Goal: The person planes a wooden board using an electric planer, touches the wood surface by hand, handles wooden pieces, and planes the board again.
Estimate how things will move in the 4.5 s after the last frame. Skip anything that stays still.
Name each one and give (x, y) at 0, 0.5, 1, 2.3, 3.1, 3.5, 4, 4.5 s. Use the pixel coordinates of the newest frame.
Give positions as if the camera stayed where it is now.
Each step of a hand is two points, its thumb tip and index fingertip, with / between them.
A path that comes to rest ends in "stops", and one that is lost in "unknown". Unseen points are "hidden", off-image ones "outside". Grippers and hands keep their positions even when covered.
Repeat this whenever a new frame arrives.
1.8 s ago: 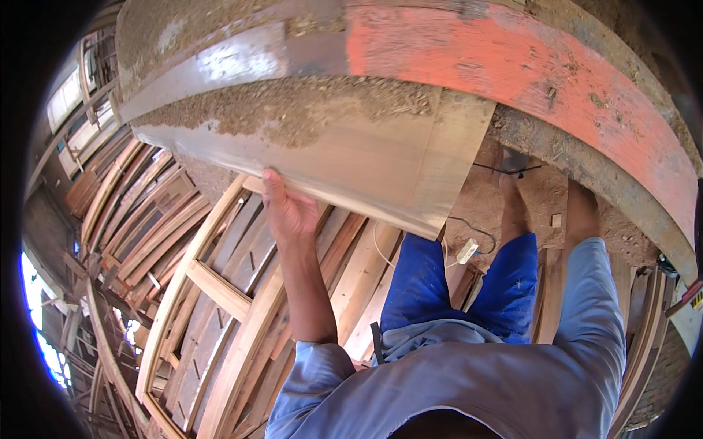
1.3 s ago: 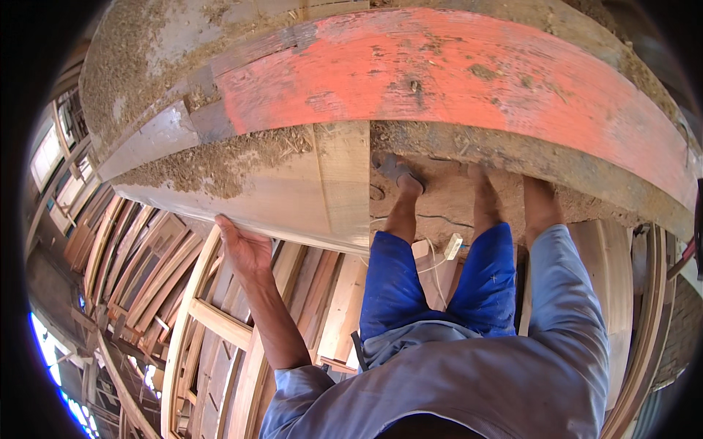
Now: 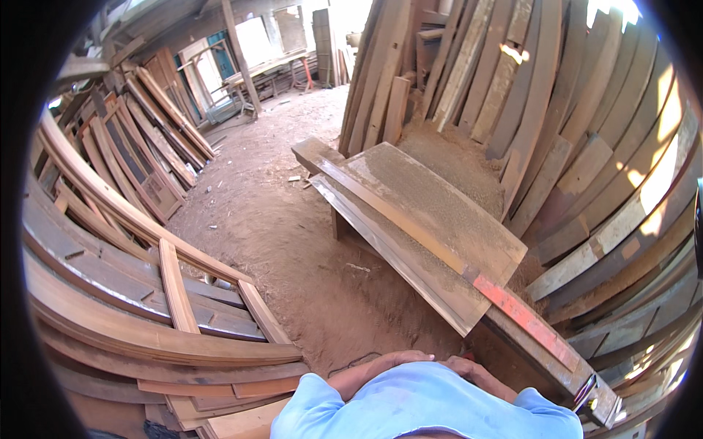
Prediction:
short grooved wooden block: hidden hidden outside outside (265, 397) (350, 367) (391, 323) (410, 307)
left hand: (432, 357)/(432, 370) (452, 355)/(456, 369) (421, 356)/(427, 366) outside (285, 413)/(285, 392) (343, 387)/(348, 356) (356, 323)/(381, 306) (413, 313)/(406, 311)
right hand: (434, 363)/(439, 373) (457, 371)/(457, 374) (459, 316)/(459, 315) (452, 317)/(465, 316) (431, 313)/(441, 314) (461, 306)/(463, 300) (461, 274)/(463, 270) (436, 252)/(446, 241)

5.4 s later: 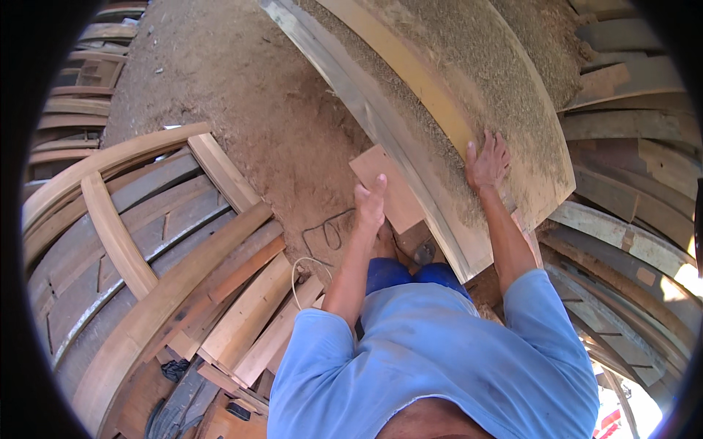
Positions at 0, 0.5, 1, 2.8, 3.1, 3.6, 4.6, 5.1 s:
short grooved wooden block: (387, 189) (360, 149) (333, 110) (355, 150) (425, 245) (431, 261) (392, 283) (378, 291)
left hand: (383, 176)/(377, 167) (363, 154)/(356, 147) (341, 116)/(331, 117) (370, 166)/(361, 155) (431, 254)/(419, 236) (428, 260)/(418, 245) (380, 312)/(372, 306) (382, 292)/(371, 286)
right hand: (471, 145)/(488, 130) (471, 147)/(489, 132) (466, 136)/(485, 121) (405, 72)/(427, 50) (460, 134)/(479, 110) (492, 231)/(506, 206) (494, 223)/(500, 188) (466, 263)/(467, 235)

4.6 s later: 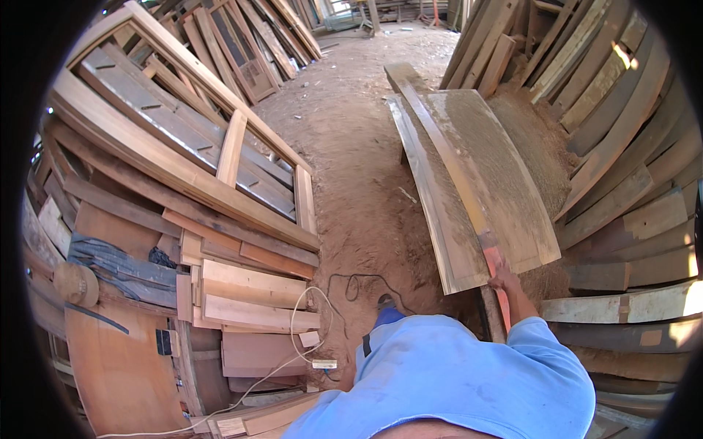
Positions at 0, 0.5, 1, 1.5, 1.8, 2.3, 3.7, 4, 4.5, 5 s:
short grooved wooden block: (389, 300) (373, 313) (352, 327) (276, 312) (202, 284) (197, 279) (197, 279) (197, 279) hidden hidden
left hand: (363, 348)/(357, 346) (375, 327)/(367, 324) (363, 331)/(358, 334) (285, 311)/(287, 313) (209, 293)/(210, 294) (248, 292)/(237, 289) (346, 275)/(350, 271) (372, 280)/(375, 270) (403, 273)/(415, 252) (435, 278)/(449, 258)
right hand: (489, 283)/(499, 259) (457, 305)/(463, 282) (464, 287)/(467, 289) (461, 276)/(468, 283) (435, 265)/(440, 272) (406, 276)/(411, 283) (421, 343)/(425, 346) (443, 361)/(441, 365) (410, 346)/(411, 349) (535, 331)/(541, 333)

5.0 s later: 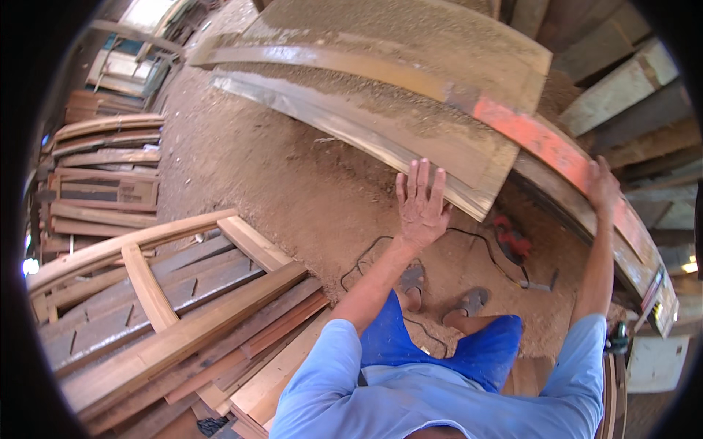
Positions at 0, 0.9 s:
left hand: (440, 207)/(434, 170) (504, 201)/(503, 193)
right hand: (590, 162)/(595, 158) (601, 201)/(611, 190)

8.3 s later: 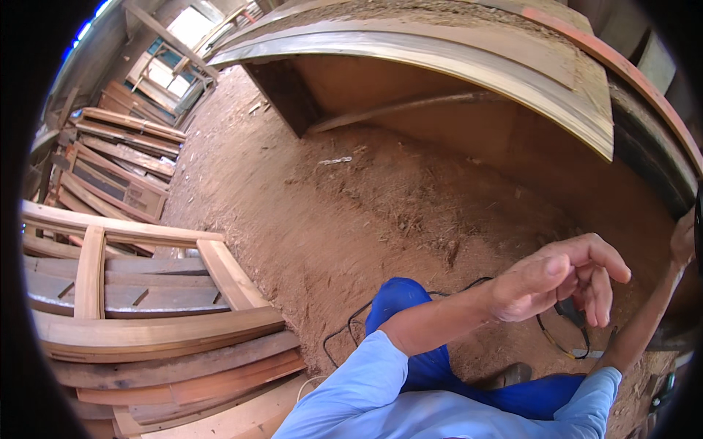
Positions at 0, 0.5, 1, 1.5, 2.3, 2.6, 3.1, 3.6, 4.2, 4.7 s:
red electric planer: (571, 311) (571, 311) (571, 311) (571, 311) (569, 288) (564, 286) (565, 287) (568, 282) hidden outside
left hand: (554, 253)/(621, 277) (552, 234)/(619, 248) (513, 193)/(594, 197) (430, 146)/(505, 122) (436, 141)/(479, 121) (450, 144)/(482, 127) (474, 142)/(496, 128) (473, 241)/(468, 231) (344, 317)/(326, 287) (349, 116)/(324, 138)

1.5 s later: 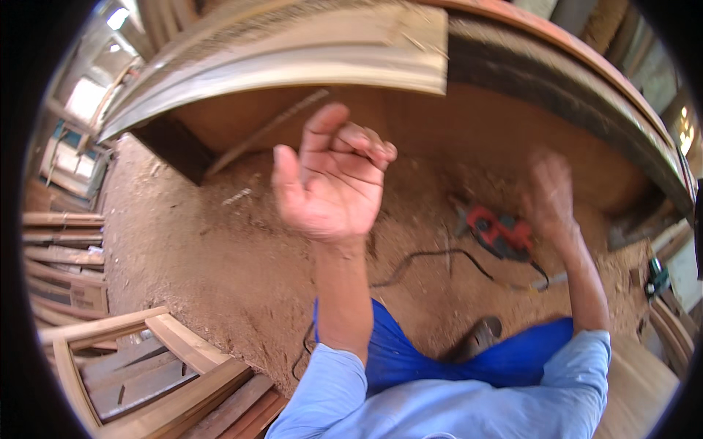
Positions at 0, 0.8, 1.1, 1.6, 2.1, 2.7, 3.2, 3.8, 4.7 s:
red electric planer: (500, 233) (502, 227) (497, 227) (498, 229) (479, 250) (213, 254) (176, 111) (183, 121) (141, 130)
left hand: (274, 156)/(339, 104) (285, 148)/(322, 113) (299, 145)/(330, 116) (323, 134)/(347, 112) (370, 226)/(364, 218) (246, 339)/(237, 318) (203, 157)/(198, 182) (200, 152)/(193, 178) (146, 152)/(147, 163)
right hand: (527, 184)/(527, 157) (508, 255)/(510, 248) (506, 258)/(511, 250) (509, 260)/(502, 246) (471, 262)/(468, 245) (112, 316)/(157, 258) (133, 93)/(167, 112) (148, 108)/(180, 118) (112, 121)/(133, 130)

